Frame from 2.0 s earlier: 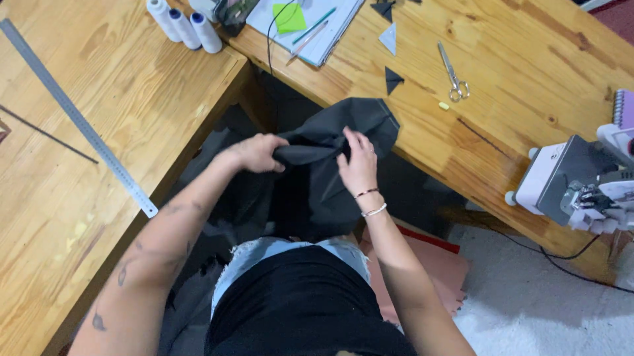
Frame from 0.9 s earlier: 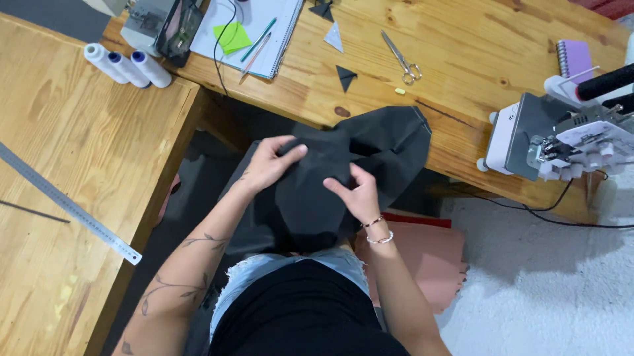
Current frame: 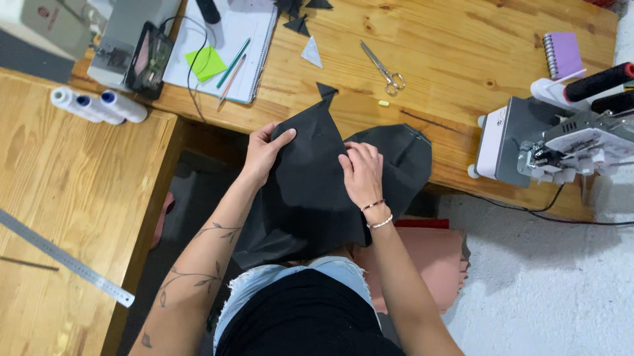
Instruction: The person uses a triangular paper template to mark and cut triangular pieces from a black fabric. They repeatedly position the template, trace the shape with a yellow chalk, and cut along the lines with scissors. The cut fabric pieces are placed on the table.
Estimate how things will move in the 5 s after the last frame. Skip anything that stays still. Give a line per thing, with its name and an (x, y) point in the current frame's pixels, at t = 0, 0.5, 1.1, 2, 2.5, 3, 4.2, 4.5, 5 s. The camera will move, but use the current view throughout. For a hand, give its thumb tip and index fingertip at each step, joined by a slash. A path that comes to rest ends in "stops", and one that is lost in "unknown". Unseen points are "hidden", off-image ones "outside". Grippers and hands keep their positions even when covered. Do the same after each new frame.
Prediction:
large black fabric: (317, 188) (336, 152) (334, 117) (339, 125) (343, 110) (340, 119) (347, 132) (344, 137) (346, 129)
white triangular paper template: (312, 52) (312, 52) (312, 52) (312, 52) (312, 52) (312, 52) (312, 52) (305, 58) (346, 90)
black fabric triangle: (326, 92) (326, 92) (336, 74) (351, 57) stops
left hand: (293, 131)/(290, 132) (312, 102)/(306, 97) (311, 82)/(308, 84) (313, 93)/(311, 86) (329, 77)/(328, 80) (325, 81)/(321, 79) (346, 114)/(344, 91) (347, 113)/(344, 90) (333, 99)/(326, 89)
right hand: (339, 154)/(345, 160) (352, 127)/(358, 138) (337, 79)/(341, 70) (342, 94)/(350, 108) (343, 84)/(340, 80) (341, 94)/(342, 93) (317, 60)/(329, 53) (310, 70)/(316, 52) (342, 94)/(352, 87)

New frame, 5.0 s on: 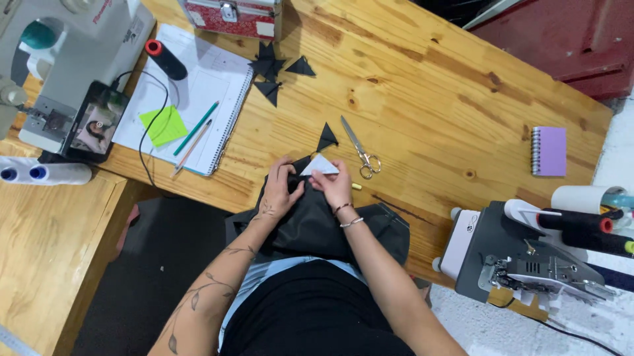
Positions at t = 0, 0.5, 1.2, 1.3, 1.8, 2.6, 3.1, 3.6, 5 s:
white triangular paper template: (319, 166) (302, 166) stops
left hand: (302, 182)/(294, 173) (307, 193)/(306, 175) (304, 196)/(308, 175) (304, 196)/(308, 174) (303, 196)/(308, 175) (299, 196)/(298, 181) (308, 196)/(307, 177) stops
right hand: (314, 172)/(327, 162) (307, 172)/(309, 166) (313, 178)/(314, 174) (312, 179)/(313, 175) (316, 178)/(314, 174) (314, 177)/(306, 162) (314, 174)/(312, 165) (314, 175)/(309, 161) (317, 177)/(308, 159)

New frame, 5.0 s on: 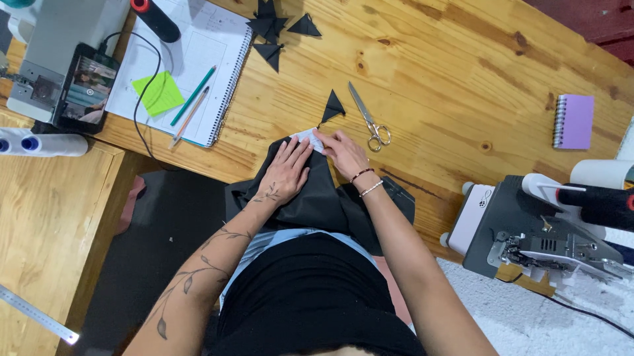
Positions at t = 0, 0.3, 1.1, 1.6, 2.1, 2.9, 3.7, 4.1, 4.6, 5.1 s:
yellow chalk: hidden hidden hidden hidden hidden hidden (345, 150) (325, 152) (326, 151) (323, 146)
left hand: (309, 168)/(313, 146) (309, 169)/(314, 146) (308, 170)/(313, 147) (308, 169)/(314, 146) (308, 168)/(314, 146) (307, 137)/(308, 142) stops
right hand: (322, 150)/(313, 131) (321, 150)/(313, 130) (322, 150)/(312, 131) (322, 149)/(312, 130) (324, 148)/(313, 131) (329, 145)/(323, 131) (341, 154)/(342, 146) (323, 155)/(324, 148) (324, 153)/(324, 148) (325, 147)/(323, 138)

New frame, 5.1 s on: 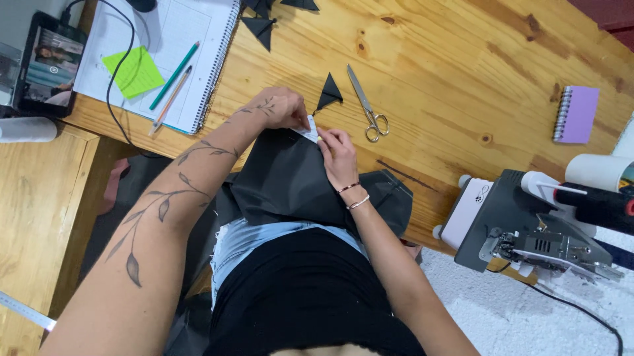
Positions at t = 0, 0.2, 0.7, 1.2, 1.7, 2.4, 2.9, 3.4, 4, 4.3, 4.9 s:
white triangular paper template: (310, 129) (309, 124) (308, 124) (307, 122) (305, 127) (308, 130) (310, 131) (309, 124) (313, 129) (301, 96) (299, 96)
yellow chalk: (319, 139) (303, 134) (298, 135) (285, 128) (312, 136) (307, 142) (329, 148) (296, 132) (350, 140) (356, 148) (356, 148)
left hand: (302, 129)/(308, 128) (300, 128)/(307, 124) (302, 128)/(308, 123) (301, 125)/(307, 123) (303, 127)/(306, 123) (302, 129)/(308, 124) (302, 128)/(309, 124) (302, 127)/(308, 123) (305, 124)/(312, 122) (287, 95)/(292, 85) (302, 150)/(299, 135)
right hand: (320, 140)/(318, 129) (306, 138)/(303, 129) (302, 141)/(298, 138) (286, 134)/(289, 138) (312, 140)/(310, 134) (311, 147)/(308, 144) (330, 153)/(329, 148) (298, 139)/(296, 136) (352, 145)/(353, 141) (365, 142)/(369, 138) (375, 134)/(380, 124)

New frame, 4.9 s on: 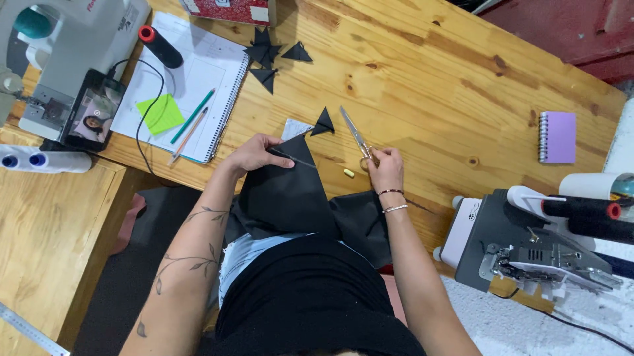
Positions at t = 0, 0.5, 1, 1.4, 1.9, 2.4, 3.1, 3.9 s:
metal scissors: (361, 141) (333, 174) (329, 172) (328, 171) (329, 171) (332, 171) (321, 168) (335, 148)
left hand: (297, 170)/(294, 158) (295, 169)/(294, 153) (290, 168)/(288, 140) (290, 166)/(289, 138) (290, 166)/(290, 137) (290, 165)/(290, 136) (293, 163)/(293, 132) (293, 162)/(293, 128)
right hand: (367, 160)/(370, 151) (350, 206)/(360, 187) (342, 196)/(352, 182) (341, 195)/(352, 182) (340, 193)/(352, 181) (340, 192)/(359, 181) (329, 189)/(349, 177) (333, 169)/(354, 167)

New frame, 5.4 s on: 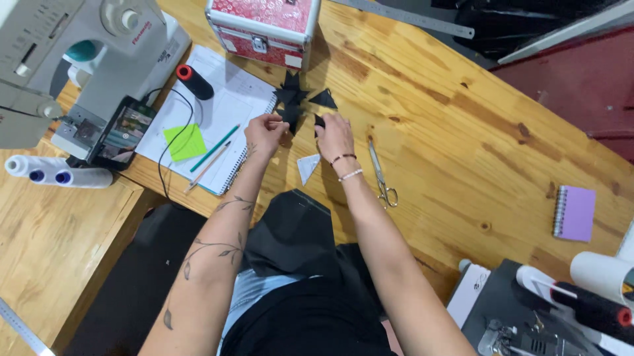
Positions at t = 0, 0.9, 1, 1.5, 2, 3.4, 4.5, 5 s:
large black fabric: (302, 242) (302, 242) (302, 242) (302, 242) (302, 242) (282, 260) (153, 196) (167, 220)
black fabric triangle: (319, 122) (301, 121) (305, 126) (325, 117) (318, 100) (203, 158) hidden hidden
black fabric triangle: (290, 120) (298, 129) (302, 129) (326, 122) (320, 104) (223, 149) hidden hidden
black fabric triangle: (324, 99) (324, 99) (324, 99) (324, 99) (322, 98) (224, 149) hidden hidden
black fabric triangle: (283, 123) (299, 129) (304, 132) (327, 123) (321, 105) (228, 147) hidden hidden
pile of black fabric triangles: (290, 93) (290, 93) (290, 93) (290, 93) (292, 95) (226, 148) hidden hidden
left hand: (285, 125)/(280, 119) (299, 133)/(297, 122) (305, 137)/(303, 124) (304, 122)/(296, 110) (297, 126)/(295, 109) (250, 264)/(250, 251) outside/(2, 249) outside/(20, 247)
right hand: (316, 127)/(320, 120) (305, 128)/(309, 119) (307, 130)/(311, 122) (325, 130)/(328, 116) (317, 106)/(323, 91) (219, 148)/(212, 133) (3, 24)/(56, 48) outside

